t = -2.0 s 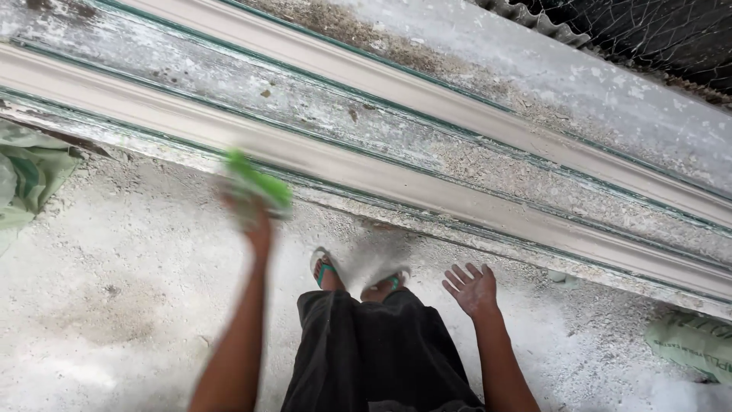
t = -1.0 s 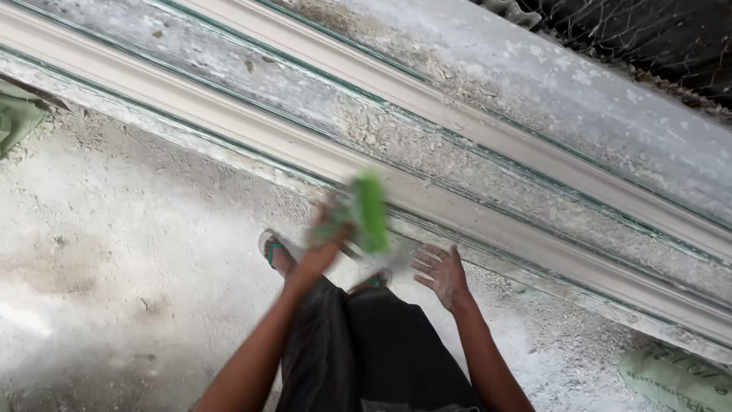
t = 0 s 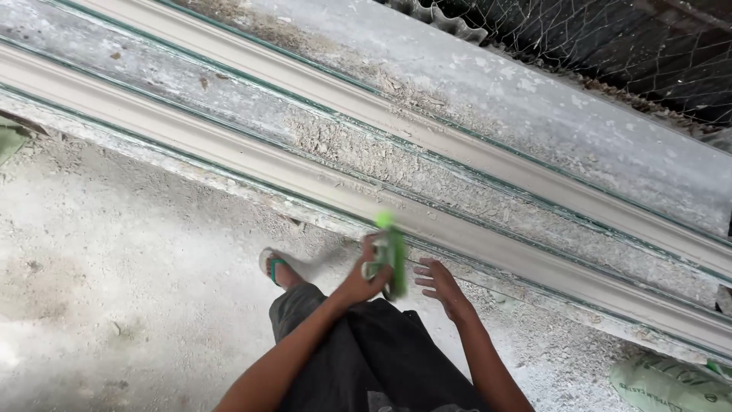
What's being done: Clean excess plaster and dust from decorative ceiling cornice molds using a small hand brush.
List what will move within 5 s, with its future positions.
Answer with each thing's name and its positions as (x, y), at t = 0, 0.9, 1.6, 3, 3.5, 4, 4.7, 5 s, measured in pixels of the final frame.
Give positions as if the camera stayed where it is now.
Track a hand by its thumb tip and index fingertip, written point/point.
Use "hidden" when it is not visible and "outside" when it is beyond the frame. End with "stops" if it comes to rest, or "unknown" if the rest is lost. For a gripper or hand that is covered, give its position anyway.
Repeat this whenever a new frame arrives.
green hand brush: (389, 259) (326, 144) (282, 101) (193, 76) (348, 118) (384, 118) (411, 78) (342, 1)
left hand: (385, 265)/(372, 228) (317, 137)/(302, 123) (262, 95)/(246, 89) (201, 63)/(194, 60) (330, 115)/(334, 100) (379, 129)/(375, 103) (408, 87)/(413, 56) outside
right hand: (431, 259)/(424, 258) (417, 184)/(414, 179) (409, 177)/(418, 164) (407, 177)/(416, 165) (408, 179)/(417, 167) (407, 182)/(416, 168) (402, 183)/(411, 169) (438, 197)/(448, 183)

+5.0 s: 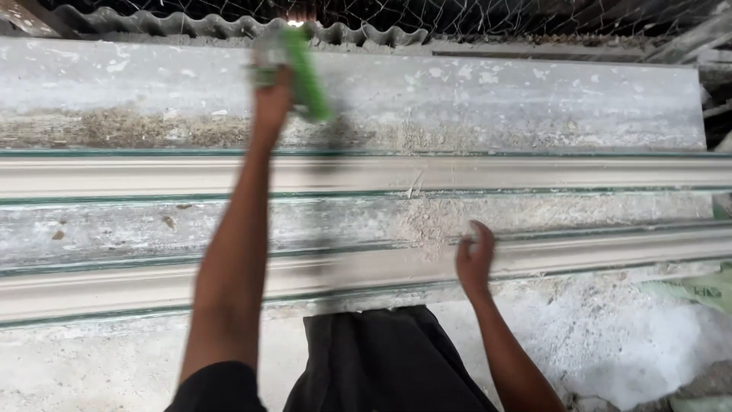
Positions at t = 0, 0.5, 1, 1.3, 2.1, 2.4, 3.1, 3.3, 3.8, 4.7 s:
green hand brush: (297, 73) (437, 161) (351, 164) (437, 155) (382, 35) (294, 62) (293, 101) (424, 176) (334, 207) (497, 224)
left hand: (285, 71)/(282, 68) (424, 147)/(409, 130) (347, 151)/(331, 158) (418, 138)/(393, 128) (382, 40)/(373, 33) (295, 79)/(294, 86) (296, 87)/(257, 99) (417, 164)/(402, 164) (337, 207)/(312, 203) (483, 225)/(462, 197)
right hand: (466, 237)/(470, 220) (503, 169)/(495, 167) (493, 152)/(492, 137) (491, 156)/(488, 141) (481, 151)/(488, 130) (474, 152)/(479, 130) (474, 158)/(477, 138) (475, 159)/(478, 140) (541, 199)/(535, 191) (520, 202)/(508, 207)

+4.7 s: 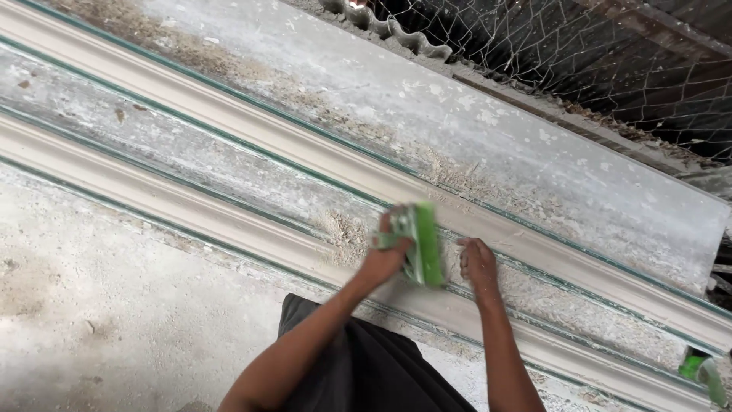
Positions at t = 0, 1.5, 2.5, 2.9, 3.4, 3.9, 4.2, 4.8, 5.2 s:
green hand brush: (420, 244) (229, 238) (393, 369) (257, 311) (407, 340) (478, 364) (457, 352) (383, 298) (458, 293)
left hand: (405, 239)/(397, 203) (240, 250)/(213, 229) (385, 355)/(387, 315) (255, 318)/(234, 300) (403, 356)/(375, 328) (475, 371)/(447, 327) (461, 373)/(429, 337) (397, 300)/(372, 286) (451, 297)/(433, 257)
right hand: (468, 240)/(458, 241) (473, 374)/(473, 364) (453, 343)/(438, 337) (474, 362)/(457, 353) (516, 372)/(490, 362) (541, 370)/(513, 366) (550, 379)/(521, 378) (553, 381)/(536, 367) (533, 333)/(521, 320)

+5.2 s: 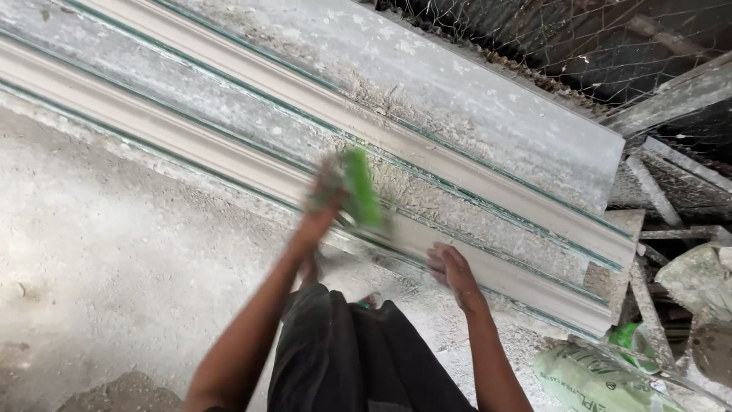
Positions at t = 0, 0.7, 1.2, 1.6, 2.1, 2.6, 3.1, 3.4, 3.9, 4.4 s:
green hand brush: (355, 189) (259, 105) (312, 107) (368, 163) (345, 145) (276, 75) (244, 15) (387, 108) (228, 0) (411, 82)
left hand: (346, 189)/(333, 158) (264, 109)/(236, 81) (295, 108)/(287, 87) (363, 167)/(357, 136) (344, 167)/(327, 137) (277, 73)/(257, 58) (263, 24)/(231, 9) (389, 107)/(378, 87) outside (403, 85)/(402, 99)
right hand: (439, 248)/(433, 243) (416, 193)/(427, 179) (410, 188)/(423, 175) (407, 188)/(421, 176) (402, 186)/(413, 173) (402, 185)/(413, 175) (399, 185)/(412, 176) (402, 190)/(417, 174) (444, 132)/(458, 121) (434, 134)/(449, 124)

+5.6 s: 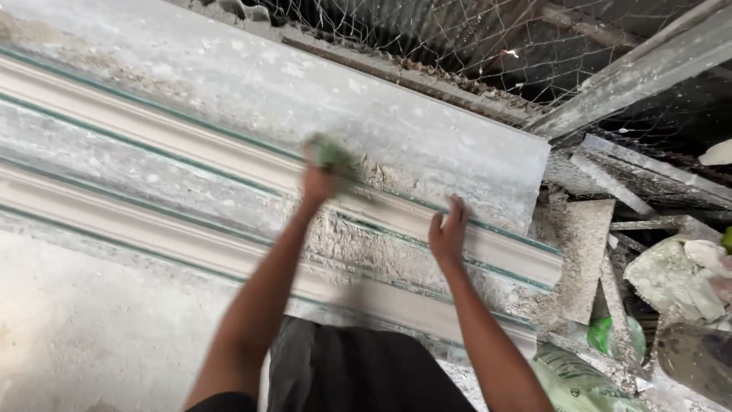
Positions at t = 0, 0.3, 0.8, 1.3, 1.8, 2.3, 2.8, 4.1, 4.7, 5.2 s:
green hand brush: (331, 156) (345, 136) (413, 198) (429, 208) (280, 103) (414, 90) (509, 179) (309, 208) (322, 229) (292, 239)
left hand: (334, 158)/(318, 127) (331, 128)/(331, 118) (405, 183)/(409, 172) (406, 204)/(409, 189) (277, 99)/(268, 83) (415, 104)/(414, 98) (503, 192)/(503, 174) (314, 217)/(307, 195) (312, 235)/(295, 210) (286, 239)/(266, 223)
right hand: (438, 212)/(444, 194) (452, 218)/(466, 200) (466, 216)/(479, 201) (488, 211)/(503, 198) (488, 215)/(504, 203) (498, 217)/(512, 206) (485, 220)/(504, 207) (436, 264)/(431, 264) (414, 281)/(418, 260) (419, 285)/(423, 265)

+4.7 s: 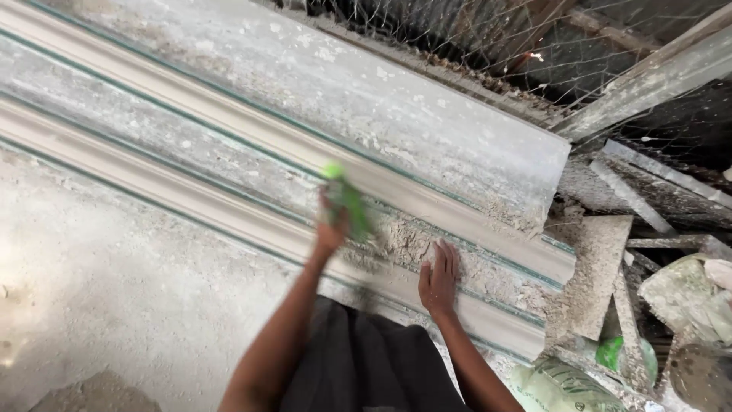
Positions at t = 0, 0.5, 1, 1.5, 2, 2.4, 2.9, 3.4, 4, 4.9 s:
green hand brush: (345, 204) (316, 216) (311, 213) (224, 190) (301, 228) (444, 366) (441, 339) (410, 321) (409, 327) (484, 351)
left hand: (336, 208)/(322, 184) (310, 216)/(293, 198) (308, 221)/(290, 212) (244, 200)/(229, 178) (299, 242)/(279, 209) (433, 365)/(427, 331) (431, 348)/(418, 320) (413, 331)/(391, 313) (410, 347)/(394, 321) (471, 326)/(461, 303)
right hand: (429, 260)/(435, 241) (434, 266)/(439, 248) (448, 289)/(462, 277) (472, 326)/(480, 327) (463, 342)/(450, 342) (496, 355)/(474, 350) (514, 355)/(500, 345) (528, 357)/(518, 351) (531, 360)/(521, 353) (513, 325)/(513, 317)

